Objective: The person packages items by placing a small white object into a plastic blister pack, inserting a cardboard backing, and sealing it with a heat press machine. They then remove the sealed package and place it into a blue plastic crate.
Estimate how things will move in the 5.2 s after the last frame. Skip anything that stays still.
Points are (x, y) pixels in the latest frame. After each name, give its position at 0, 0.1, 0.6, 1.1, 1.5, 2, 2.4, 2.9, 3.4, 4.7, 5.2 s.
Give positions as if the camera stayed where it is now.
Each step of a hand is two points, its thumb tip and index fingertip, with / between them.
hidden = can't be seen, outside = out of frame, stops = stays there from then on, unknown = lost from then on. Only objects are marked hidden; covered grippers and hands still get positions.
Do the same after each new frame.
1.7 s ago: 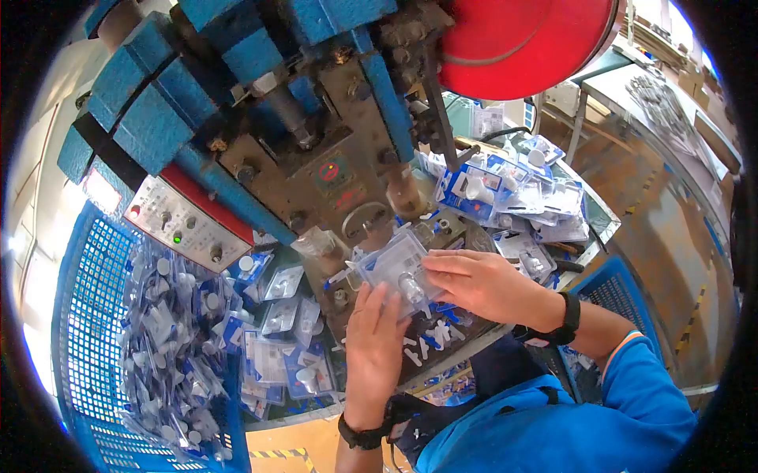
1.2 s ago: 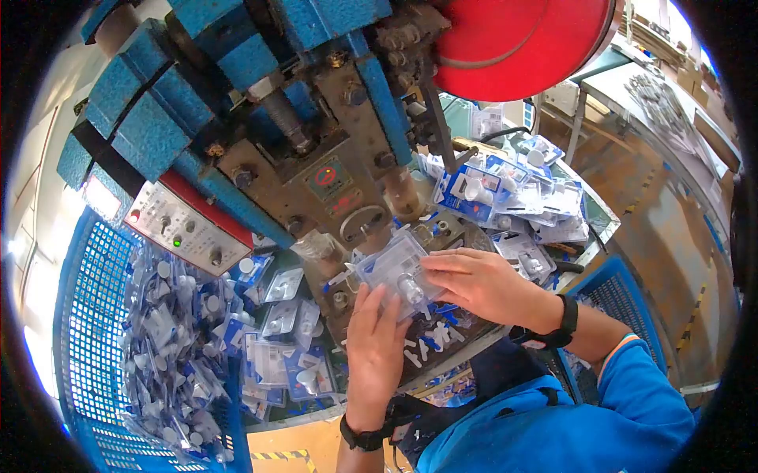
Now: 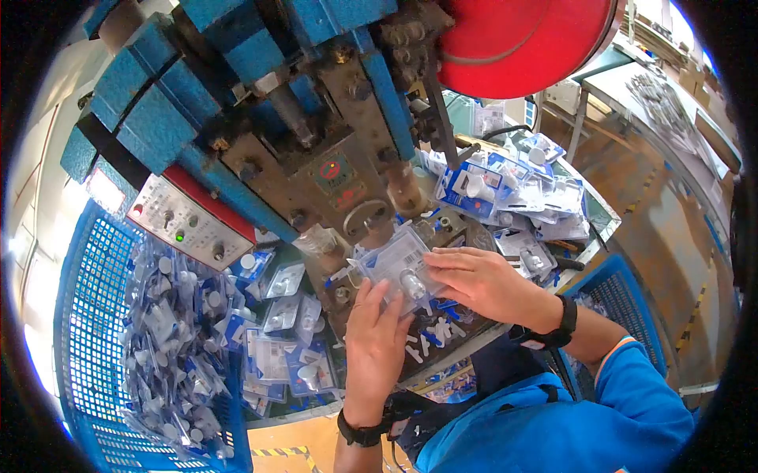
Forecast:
clear blister pack with blue card: (399, 270) (399, 268) (395, 263) (400, 267) (403, 352) (409, 388) (404, 385) (405, 404) (405, 403) (377, 401) (372, 409)
left hand: (404, 320)/(400, 295) (404, 320)/(399, 295) (398, 318)/(392, 291) (408, 313)/(400, 289) (400, 387)/(387, 351) (384, 393)/(392, 379) (379, 397)/(393, 373) (374, 399)/(394, 379) (375, 403)/(386, 386) (369, 422)/(379, 397) (363, 431)/(368, 403)
right hand: (441, 295)/(433, 275) (442, 296)/(433, 275) (444, 288)/(431, 272) (445, 302)/(435, 287) (459, 370)/(453, 339) (429, 376)/(413, 358) (407, 396)/(403, 386) (405, 405)/(408, 396) (414, 398)/(411, 392) (383, 417)/(396, 415) (384, 414)/(391, 412)

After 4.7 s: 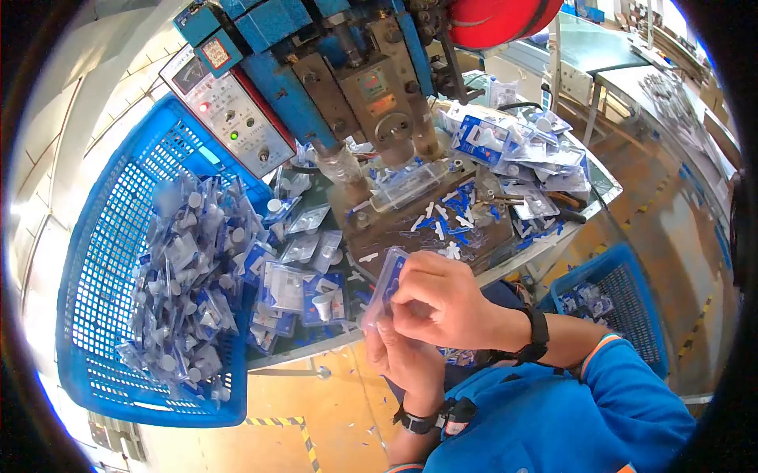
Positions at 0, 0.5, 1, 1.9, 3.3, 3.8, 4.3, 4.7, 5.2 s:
clear blister pack with blue card: (323, 299) (323, 299) (323, 299) (323, 299) (423, 219) (422, 204) (417, 200) stops
left hand: (378, 320)/(390, 296) (371, 331)/(380, 303) (357, 333)/(372, 306) (325, 313)/(342, 293) (438, 257)/(442, 235) (422, 246)/(422, 228) (415, 238)/(417, 222) stops
right hand: (393, 310)/(407, 303) (394, 309)/(401, 302) (391, 320)/(384, 309) (478, 385)/(469, 357) (474, 251)/(454, 219) (465, 212)/(462, 200) (463, 215)/(451, 197) stops

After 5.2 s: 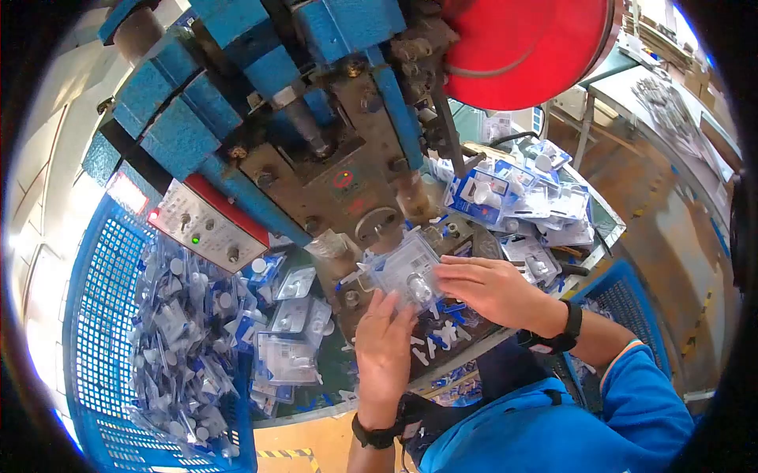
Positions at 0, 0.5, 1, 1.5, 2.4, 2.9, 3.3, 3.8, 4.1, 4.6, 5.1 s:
clear blister pack with blue card: (407, 272) (407, 273) (406, 273) (407, 272) (405, 273) (402, 267) (400, 268) (406, 268) (421, 336) (416, 395) (407, 385)
left hand: (407, 323)/(409, 307) (409, 324)/(409, 306) (407, 324)/(408, 308) (407, 325)/(410, 308) (407, 326)/(410, 308) (404, 322)/(405, 307) (402, 320)/(399, 298) (409, 316)/(404, 289) (446, 354)/(413, 333) (364, 426)/(390, 378) (394, 399)/(398, 387)
right hand: (458, 298)/(441, 284) (455, 299)/(442, 285) (454, 298)/(441, 284) (455, 300)/(443, 285) (454, 300)/(443, 288) (453, 297)/(442, 284) (445, 294)/(428, 274) (447, 307)/(434, 291) (456, 377)/(445, 370) (448, 374)/(426, 352) (414, 396)/(409, 389)

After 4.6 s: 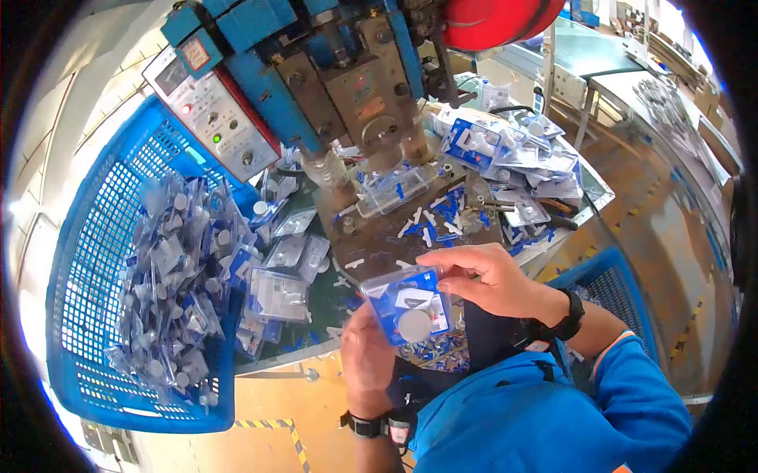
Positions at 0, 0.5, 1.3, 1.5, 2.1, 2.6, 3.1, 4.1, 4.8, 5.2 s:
clear blister pack with blue card: (407, 306) (399, 295) (379, 296) (391, 297) hidden hidden hidden hidden hidden hidden
clear blister pack with blue card: (278, 296) (278, 296) (278, 296) (278, 296) (278, 295) (407, 242) (424, 209) (405, 204) stops
left hand: (352, 336)/(382, 293) (385, 314)/(389, 301) (346, 314)/(354, 298) (350, 312)/(366, 287) (269, 309)/(241, 305) (380, 240)/(359, 220) (415, 256)/(394, 222) (409, 245)/(402, 221) stops
right hand: (440, 288)/(419, 261) (405, 310)/(401, 293) (411, 378)/(417, 364) (428, 317)/(431, 277) (574, 291)/(571, 267) (454, 258)/(442, 240) (465, 223)/(461, 209) (441, 225)/(434, 211) (448, 224)/(437, 207) (444, 222)/(437, 206)

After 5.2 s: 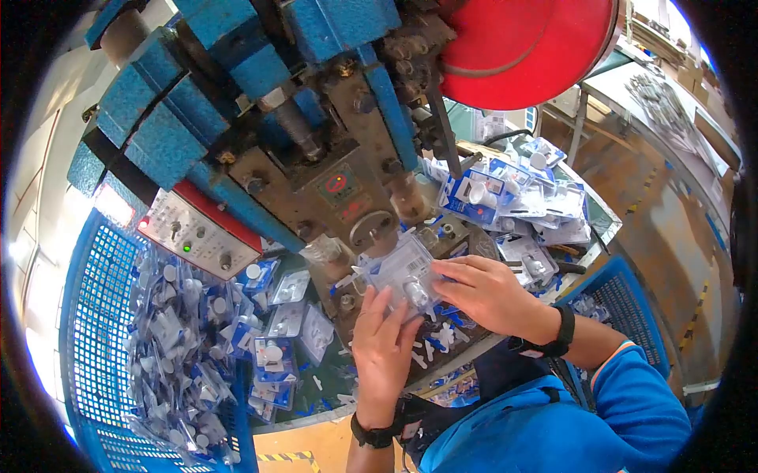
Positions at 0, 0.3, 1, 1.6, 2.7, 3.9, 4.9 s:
clear blister pack with blue card: (404, 277) (404, 276) (397, 271) (406, 291) (395, 391) (377, 393) (396, 390)
left hand: (415, 321)/(404, 302) (413, 322)/(403, 304) (408, 320)/(399, 299) (421, 329)/(401, 304) (382, 405)/(389, 388) (362, 415)/(368, 393) (379, 409)/(388, 387)
right hand: (447, 300)/(440, 286) (449, 300)/(441, 285) (451, 298)/(438, 280) (456, 331)/(446, 318) (402, 406)/(400, 393) (394, 408)/(382, 402) (419, 438)/(417, 435)

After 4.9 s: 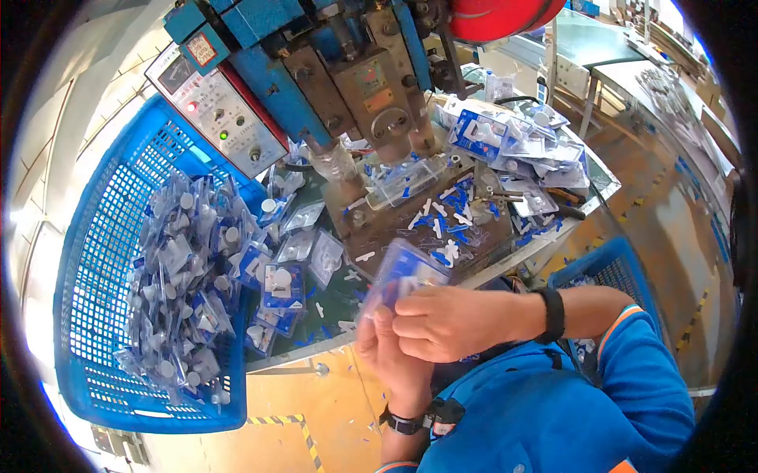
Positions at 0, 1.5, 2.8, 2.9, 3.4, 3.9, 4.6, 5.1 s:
clear blister pack with blue card: (326, 258) (411, 211) (415, 206) (415, 205) (416, 206) (416, 207) (410, 195) (410, 197)
left hand: (384, 308)/(394, 288) (416, 238)/(417, 212) (423, 231)/(416, 215) (424, 231)/(416, 214) (423, 232)/(416, 216) (424, 232)/(416, 216) (420, 224)/(415, 208) (412, 223)/(407, 199)
right hand: (422, 345)/(421, 339) (473, 240)/(460, 206) (465, 216)/(450, 197) (466, 216)/(450, 197) (465, 217)/(449, 197) (464, 215)/(450, 197) (458, 203)/(448, 187) (448, 220)/(435, 194)

